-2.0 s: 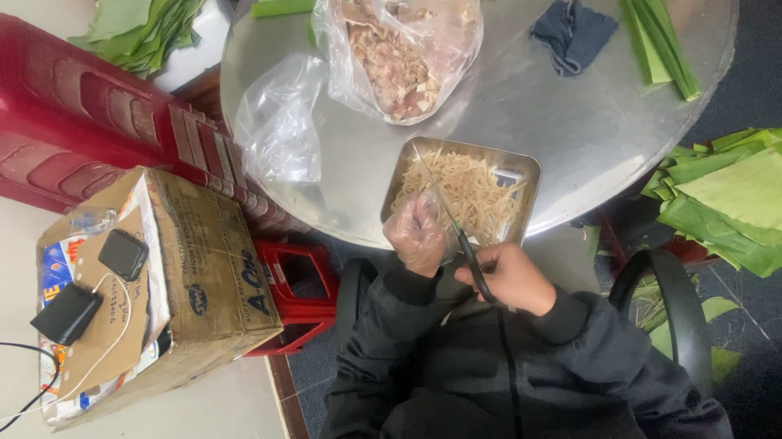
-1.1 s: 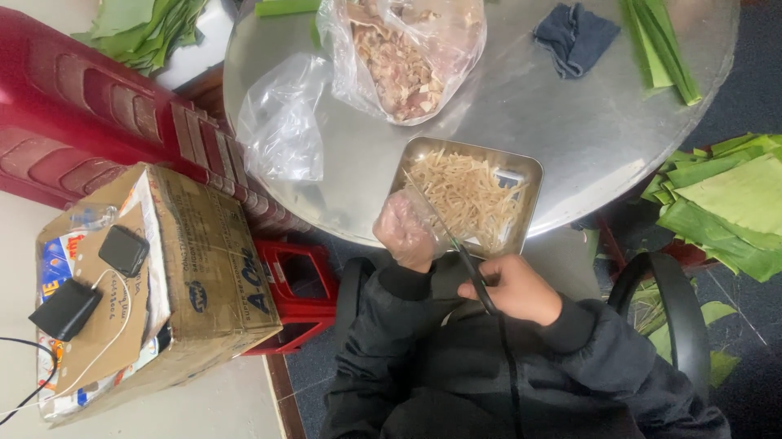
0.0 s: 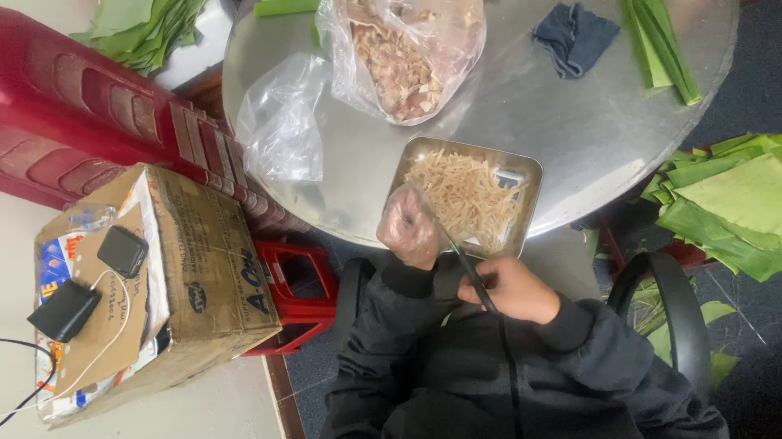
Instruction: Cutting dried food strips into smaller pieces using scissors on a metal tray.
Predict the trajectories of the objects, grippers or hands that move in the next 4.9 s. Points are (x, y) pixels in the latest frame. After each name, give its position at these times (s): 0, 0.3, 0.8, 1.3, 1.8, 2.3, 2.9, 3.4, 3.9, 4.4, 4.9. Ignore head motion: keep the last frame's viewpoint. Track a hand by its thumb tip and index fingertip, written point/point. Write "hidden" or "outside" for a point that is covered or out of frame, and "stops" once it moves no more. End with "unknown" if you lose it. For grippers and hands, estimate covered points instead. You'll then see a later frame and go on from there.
black-handled scissors: (455, 246) (456, 244) (458, 240) (463, 234) (466, 228) (464, 232) (468, 233) (470, 240) (470, 242) (467, 232) (473, 243)
pale piece of pork skin: (420, 202) (420, 201) (420, 199) (432, 195) (432, 201) (431, 204) (430, 203) (431, 203) (430, 200) (437, 200) (428, 198)
left hand: (410, 188)/(423, 198) (405, 196)/(421, 203) (403, 190)/(418, 212) (427, 184)/(439, 202) (434, 199)/(424, 197) (436, 203)/(429, 203) (426, 205)/(426, 204) (434, 201)/(433, 207) (422, 200)/(426, 206) (428, 200)/(433, 208) (424, 191)/(427, 209)
right hand: (450, 295)/(465, 296) (450, 289)/(464, 293) (452, 285)/(475, 292) (456, 276)/(472, 285) (460, 269)/(480, 281) (460, 273)/(476, 281) (464, 277)/(481, 289) (461, 284)/(477, 282) (466, 285)/(484, 293) (462, 278)/(480, 289) (469, 288)/(480, 285)

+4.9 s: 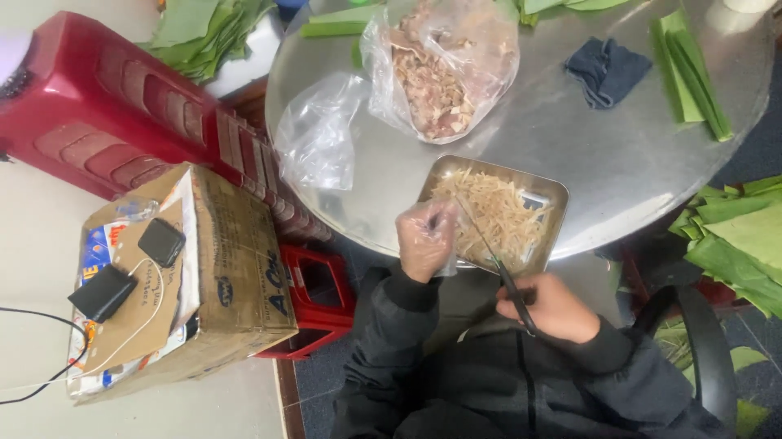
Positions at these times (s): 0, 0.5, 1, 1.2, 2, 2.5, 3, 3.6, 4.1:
black-handled scissors: (496, 261) (491, 250) (494, 256) (494, 256) (496, 240) (501, 248) (501, 257) (500, 254) (504, 251)
pale piece of pork skin: (456, 212) (460, 213) (454, 207) (455, 208) (473, 210) (473, 213) (468, 209) stops
left hand: (452, 206)/(454, 223) (453, 207)/(456, 218) (446, 207)/(447, 224) (446, 205)/(446, 223) (460, 208)/(461, 219) (465, 208)/(469, 217) (465, 206)/(463, 218) (457, 204)/(460, 206) (441, 196)/(461, 198)
right hand: (491, 304)/(500, 303) (487, 302)/(501, 305) (487, 299)/(502, 307) (488, 298)/(507, 309) (487, 285)/(508, 302) (495, 288)/(513, 307) (494, 302)/(508, 306) (494, 299)/(510, 309) (498, 292)/(515, 310)

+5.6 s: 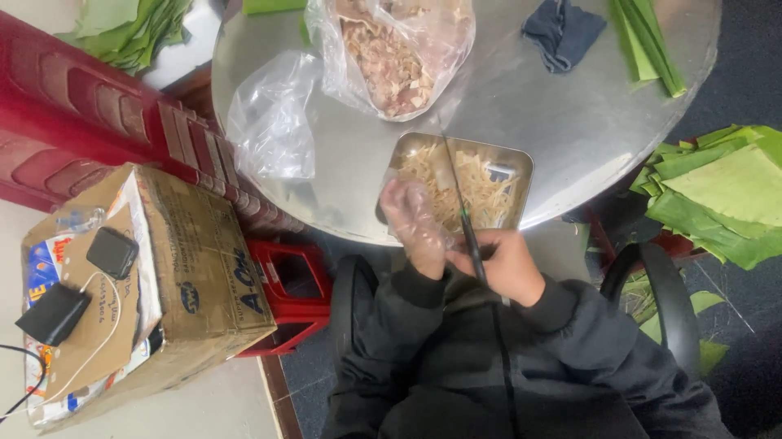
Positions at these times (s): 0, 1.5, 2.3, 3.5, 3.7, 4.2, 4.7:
black-handled scissors: (463, 212) (453, 213) (467, 232) stops
pale piece of pork skin: (440, 171) (430, 181) (430, 194) (438, 196) (430, 193) (434, 196) (426, 187)
left hand: (419, 190)/(396, 180) (415, 181)/(428, 187) (432, 193)/(419, 179) (435, 204)/(433, 191) (430, 198)/(422, 187) (439, 194)/(425, 186) (427, 184)/(420, 178)
right hand: (446, 253)/(452, 243) (442, 254)/(452, 261) (465, 274)/(476, 277) (462, 269)/(478, 284) (464, 275)/(475, 279) (459, 271)/(472, 276) (460, 272)/(483, 282)

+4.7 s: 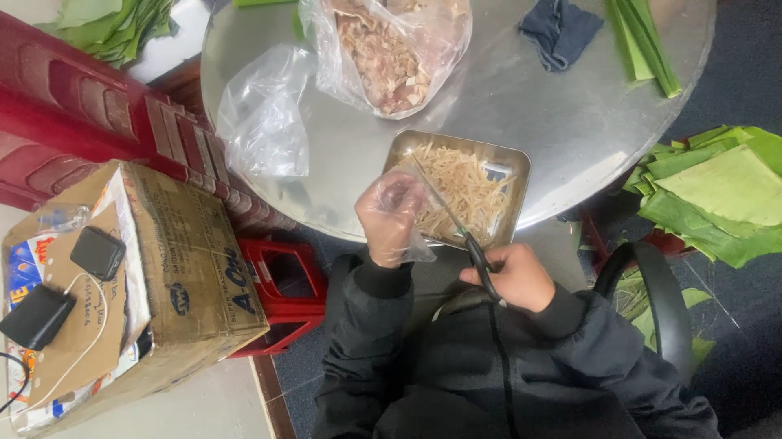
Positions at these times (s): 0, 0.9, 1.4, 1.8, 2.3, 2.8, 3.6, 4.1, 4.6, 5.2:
left hand: (425, 183)/(418, 177) (424, 190)/(418, 181) (423, 191)/(416, 183) (420, 193)/(415, 185) (435, 190)/(433, 180) (443, 196)/(442, 186) (424, 188)/(424, 182) (421, 181)/(417, 174) (431, 187)/(426, 181) (418, 184)/(418, 181)

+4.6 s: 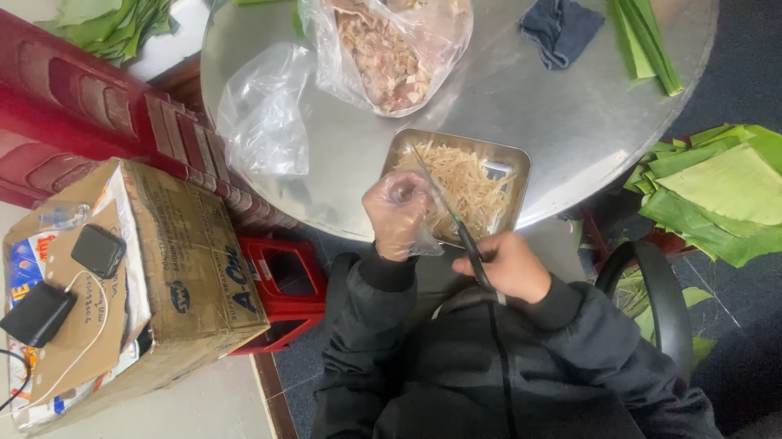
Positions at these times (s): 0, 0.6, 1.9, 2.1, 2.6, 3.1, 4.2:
black-handled scissors: (456, 219) (459, 238) (453, 244) (453, 242) (466, 245) (585, 215) (657, 227)
pale piece of pork skin: (429, 187) (418, 184) (414, 187) (414, 187) (412, 173) hidden hidden
left hand: (431, 185)/(425, 179) (418, 182)/(417, 179) (420, 192)/(421, 183) (419, 190)/(420, 183) (418, 172)/(412, 161) (398, 184)/(414, 175) (463, 202)/(471, 174)
right hand: (449, 263)/(468, 271) (454, 280)/(471, 284) (457, 293)/(469, 296) (457, 292)/(474, 299) (470, 292)/(488, 303) (571, 260)/(581, 274) (625, 228)/(636, 226)

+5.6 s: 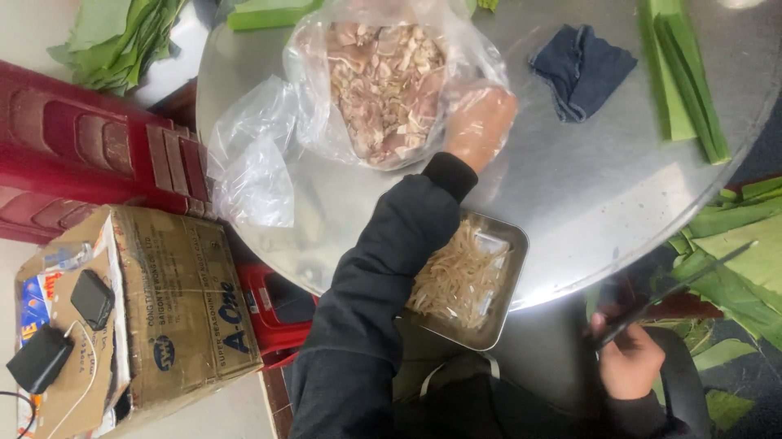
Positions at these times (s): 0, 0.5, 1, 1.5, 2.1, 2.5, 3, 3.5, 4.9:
black-handled scissors: (660, 296) (633, 295) (622, 293) (614, 279) (462, 174) (423, 155) (415, 157) (405, 163) (414, 160)
pale piece of pork skin: hidden hidden hidden (369, 107) (374, 113) (371, 125) (363, 130) (364, 133) (355, 112)
left hand: (484, 110)/(495, 116) (388, 45)/(392, 35) (380, 52)/(392, 52) (373, 118)/(371, 105) (369, 128)/(370, 115) (370, 132)/(374, 120) (362, 129)/(359, 120) (360, 129)/(361, 121) (344, 124)/(346, 119)
right hand: (597, 318)/(596, 320) (579, 326)/(578, 316) (572, 323)/(572, 316) (574, 317)/(576, 307) (473, 227)/(499, 221) (433, 207)/(465, 189) (421, 207)/(456, 201) (409, 209)/(433, 214) (426, 211)/(454, 203)

